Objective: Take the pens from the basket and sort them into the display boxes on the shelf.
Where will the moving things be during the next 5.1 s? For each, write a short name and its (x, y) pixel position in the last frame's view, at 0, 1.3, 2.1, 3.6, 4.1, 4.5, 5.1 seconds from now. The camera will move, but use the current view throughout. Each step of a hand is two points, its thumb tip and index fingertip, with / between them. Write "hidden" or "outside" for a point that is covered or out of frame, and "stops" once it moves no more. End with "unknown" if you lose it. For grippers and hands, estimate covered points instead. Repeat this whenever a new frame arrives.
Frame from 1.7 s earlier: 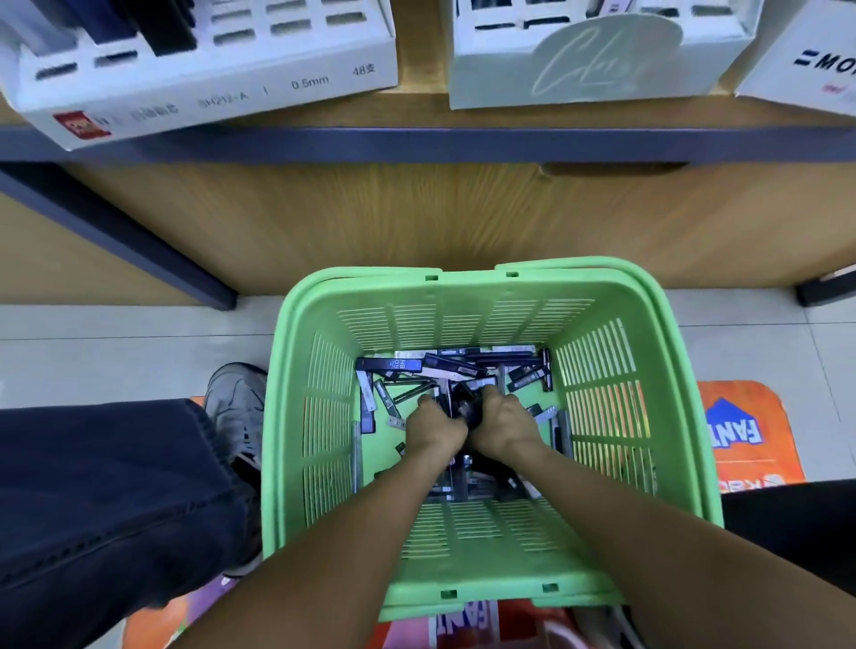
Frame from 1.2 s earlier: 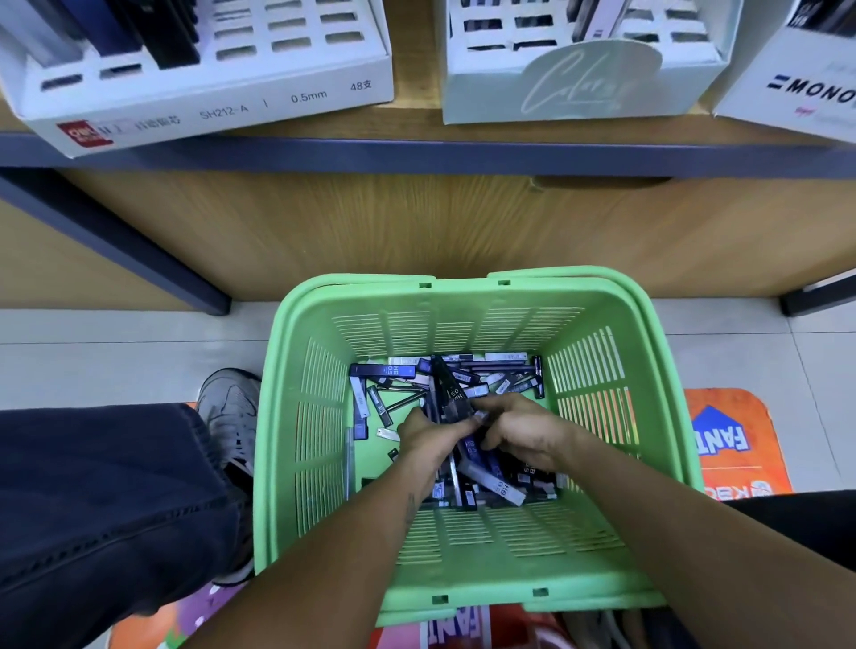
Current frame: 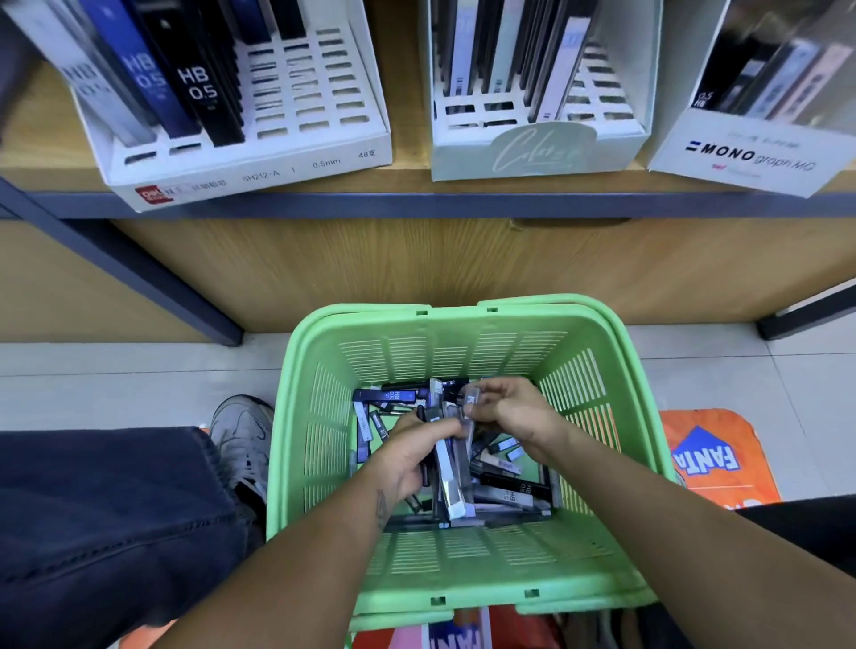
bunch of pencil lead cases: (451, 455) (500, 391) (726, 84) (757, 80) (767, 79) (715, 89) (518, 115)
small pale MONO lead case: (469, 399) (597, 314) outside outside outside stops
long lead case with lavender label: hidden hidden hidden hidden hidden (760, 131) (656, 101)
left hand: (473, 432)/(440, 417) (559, 386)/(541, 357) (834, 51)/(818, 26) outside/(837, 26) outside outside/(811, 44) outside/(623, 56)
right hand: (464, 415)/(463, 395) (611, 323)/(602, 305) outside outside outside outside outside

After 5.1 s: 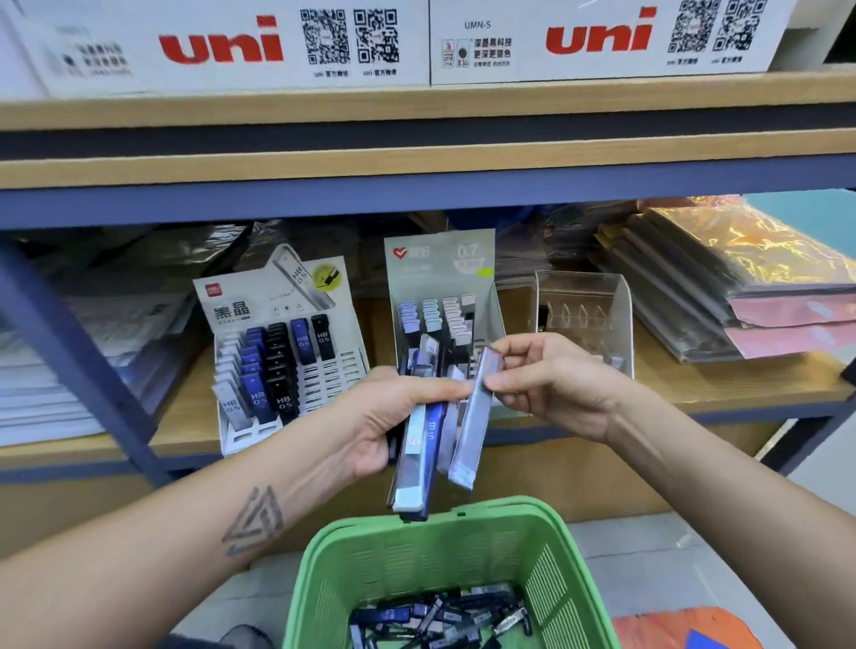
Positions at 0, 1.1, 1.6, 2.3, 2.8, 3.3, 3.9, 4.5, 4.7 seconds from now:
bunch of pencil lead cases: (419, 431) (332, 360) (346, 345) (340, 344) (340, 345) (342, 346) (342, 347) (346, 352) (349, 357)
long lead case with lavender label: (475, 418) (414, 350) (417, 333) (405, 356) (403, 355) (406, 358) stops
blue HB lead case: (431, 442) (342, 370) (358, 352) (352, 352) (352, 352) (354, 354) (355, 355) (358, 359) (360, 363)
left hand: (474, 401)/(461, 400) (374, 330)/(366, 335) (383, 317)/(376, 321) (378, 320)/(370, 323) (380, 320)/(372, 323) (382, 322)/(373, 325) stops
right hand: (484, 384)/(480, 362) (406, 373)/(397, 284) (429, 304)/(431, 282) (408, 334)/(405, 326) (407, 333)/(405, 325) (414, 328)/(405, 324) (410, 330)/(409, 326) (434, 307)/(418, 303) (393, 327)/(393, 323)

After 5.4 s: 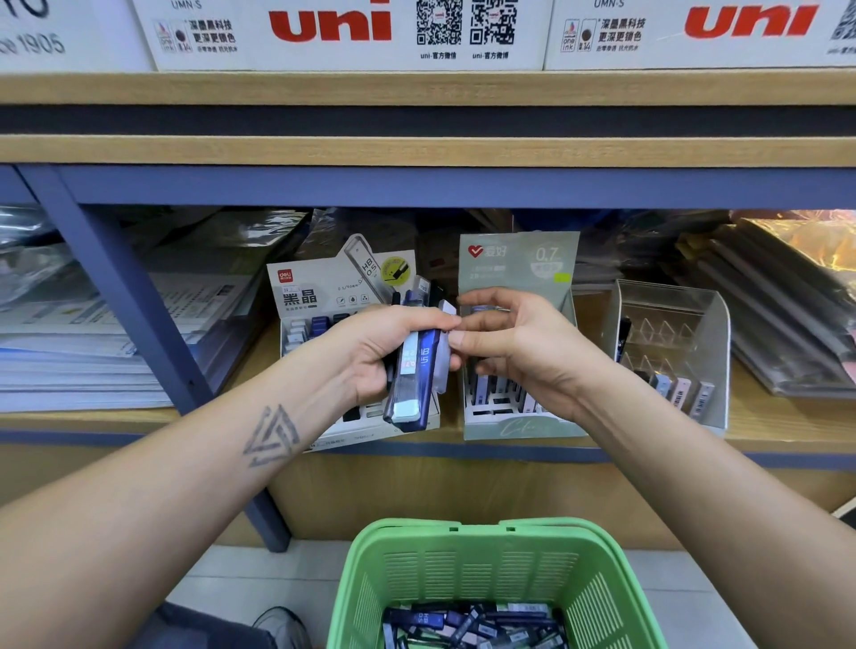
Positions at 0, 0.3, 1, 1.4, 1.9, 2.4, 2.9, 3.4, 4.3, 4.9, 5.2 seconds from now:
bunch of pencil lead cases: (417, 359) (407, 352) (345, 324) (284, 318) (263, 317) (238, 325) (242, 324) (253, 344) (219, 325) (195, 334) (195, 334)
blue HB lead case: (427, 368) (420, 355) (394, 378) (403, 367) (372, 344) (316, 387) (315, 394) (318, 403) stops
grey HB lead case: hidden hidden hidden (299, 317) (272, 322) (245, 340) (248, 343) (274, 341) (274, 368) (260, 401) (263, 400)
black HB lead case: hidden hidden hidden hidden hidden hidden hidden (280, 285) (249, 295) (229, 306) (231, 306)
long lead case with light blue label: hidden hidden hidden hidden hidden hidden hidden (246, 371) (216, 354) (195, 365) (196, 368)
left hand: (459, 329)/(457, 339) (441, 321)/(425, 321) (374, 286)/(357, 291) (321, 286)/(314, 291) (298, 291)/(295, 296) (277, 300)/(275, 300) (280, 299)/(275, 302) (307, 321)/(307, 324) (272, 309)/(264, 312) (252, 320)/(240, 325) (251, 320)/(242, 323)
right hand: (450, 336)/(457, 307) (419, 360)/(439, 353) (403, 408)/(392, 321) (406, 338)/(396, 326) (374, 322)/(365, 312) (323, 368)/(314, 358) (315, 375)/(309, 370) (332, 315)/(328, 306) (302, 331)/(301, 320) (276, 383)/(268, 375) (275, 374)/(271, 366)

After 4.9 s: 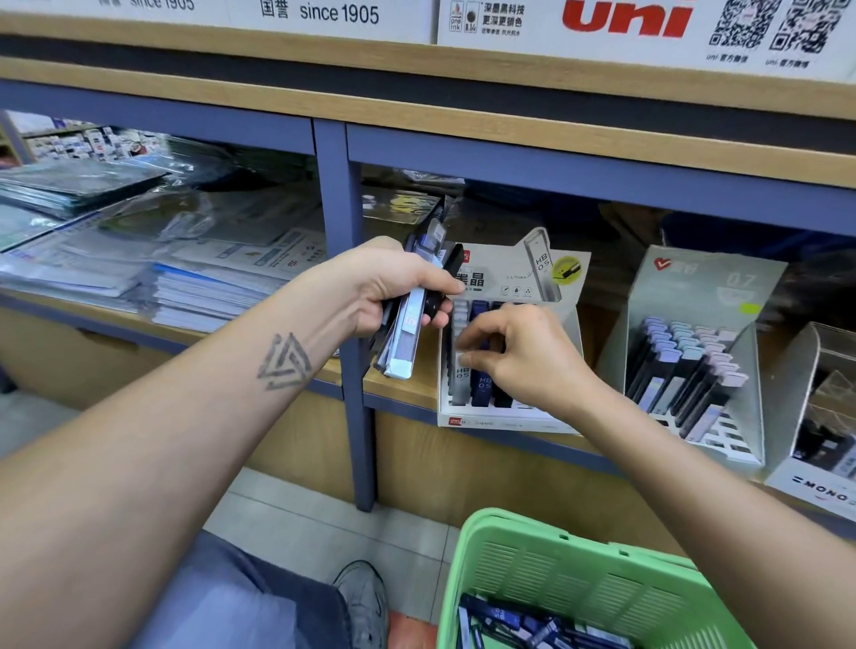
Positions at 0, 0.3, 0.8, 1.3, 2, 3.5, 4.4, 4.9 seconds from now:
bunch of pencil lead cases: (412, 297) (413, 297) (415, 299) (456, 327) (473, 310) (481, 312) (491, 335) (482, 327)
black HB lead case: (447, 277) (449, 277) (452, 278) (500, 313) (553, 324) (540, 330) (552, 331) (552, 331)
grey HB lead case: hidden hidden hidden (494, 268) (499, 248) (497, 249) (525, 286) (551, 299)
long lead case with light blue label: (407, 325) (407, 328) (410, 327) (440, 351) (467, 333) (483, 328) (487, 347) (479, 343)
left hand: (462, 294)/(454, 297) (463, 294)/(456, 295) (467, 293)/(458, 294) (519, 318)/(518, 321) (518, 299)/(513, 298) (518, 297)/(516, 297) (536, 323)/(544, 323) (520, 318)/(524, 322)
right hand: (460, 356)/(455, 348) (458, 348)/(457, 340) (467, 362)/(461, 359) (522, 285)/(520, 282) (545, 322)/(546, 312) (550, 320)/(539, 302) (537, 283)/(531, 281) (583, 291)/(584, 280)

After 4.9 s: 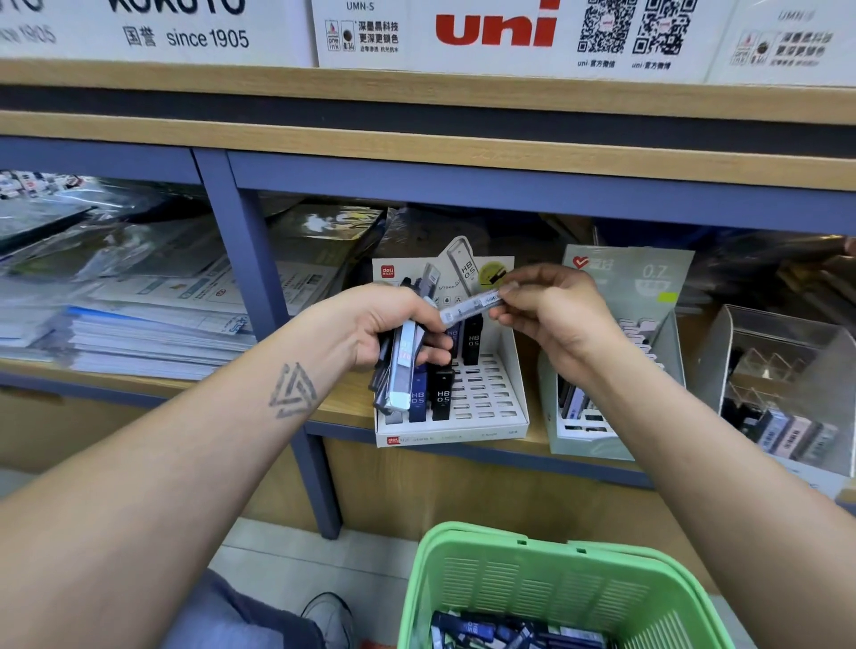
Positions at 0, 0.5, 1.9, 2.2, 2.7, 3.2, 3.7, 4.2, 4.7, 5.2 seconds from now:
bunch of pencil lead cases: (404, 343) (411, 337) (405, 345) (406, 345) (419, 340) (413, 324) (521, 325) (561, 331) (557, 331) (545, 324)
grey HB lead case: (473, 306) (458, 320) (490, 331) (491, 329) (491, 331) (490, 333) hidden hidden hidden hidden
long lead case with light blue label: (403, 359) (415, 345) (411, 352) (412, 354) (433, 349) (490, 289) (630, 292) (674, 333) (655, 375) (628, 375)
long lead case with light blue label: hidden hidden hidden hidden hidden (415, 339) (514, 344) (556, 340) (555, 339) (540, 336)
left hand: (441, 330)/(445, 333) (451, 314)/(452, 316) (440, 325)/(436, 319) (440, 325)/(436, 319) (458, 308)/(438, 303) (472, 276)/(455, 294) (587, 304)/(580, 315) (627, 296)/(606, 307) (624, 293)/(601, 302) (606, 294)/(584, 302)
right hand: (503, 296)/(502, 285) (451, 343)/(454, 327) (495, 313)/(492, 308) (511, 308)/(502, 304) (431, 333)/(446, 345) (527, 309)/(512, 295) (689, 283)/(695, 268) (723, 288)/(718, 277) (663, 341)/(657, 316) (631, 348)/(625, 334)

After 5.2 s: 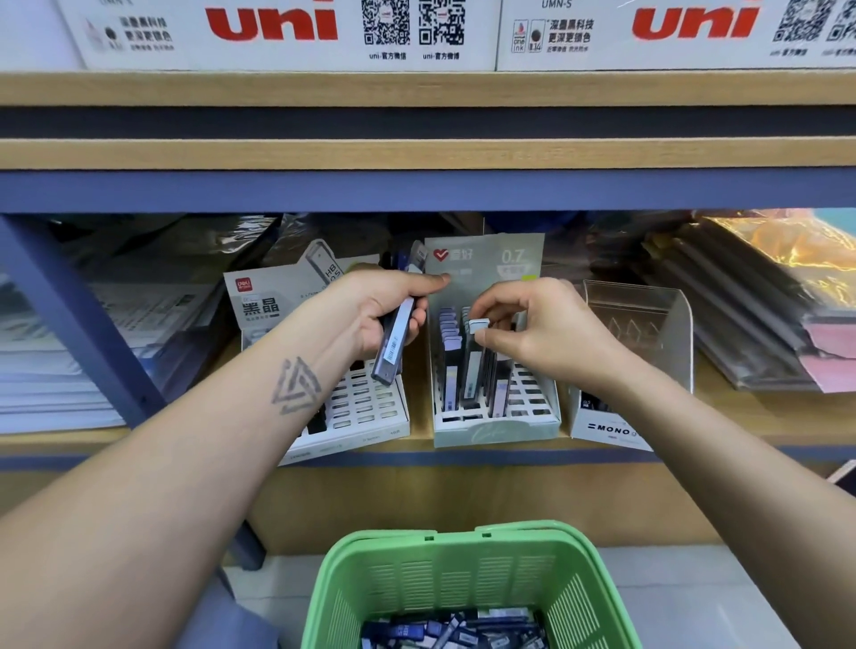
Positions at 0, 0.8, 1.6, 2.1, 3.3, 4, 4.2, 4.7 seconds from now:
bunch of pencil lead cases: (399, 321) (399, 323) (406, 308) (415, 299) (416, 312) (414, 313) (414, 313) (429, 314)
long lead case with light blue label: (473, 363) (475, 372) (472, 388) (472, 388) hidden hidden hidden hidden
long lead case with light blue label: (395, 335) (394, 337) (426, 330) (467, 303) (471, 368) (474, 381) stops
left hand: (454, 284)/(432, 296) (454, 288)/(434, 300) (426, 233)/(434, 277) (472, 283)/(444, 275) (450, 274)/(448, 295) (451, 275)/(447, 296) (453, 279)/(448, 299) (463, 286)/(466, 307)
right hand: (477, 335)/(469, 323) (475, 335)/(468, 327) (423, 352)/(447, 321) (464, 322)/(472, 308) (466, 337)/(466, 324) (470, 350)/(466, 345) (471, 349)/(475, 345) (488, 293)/(485, 288)

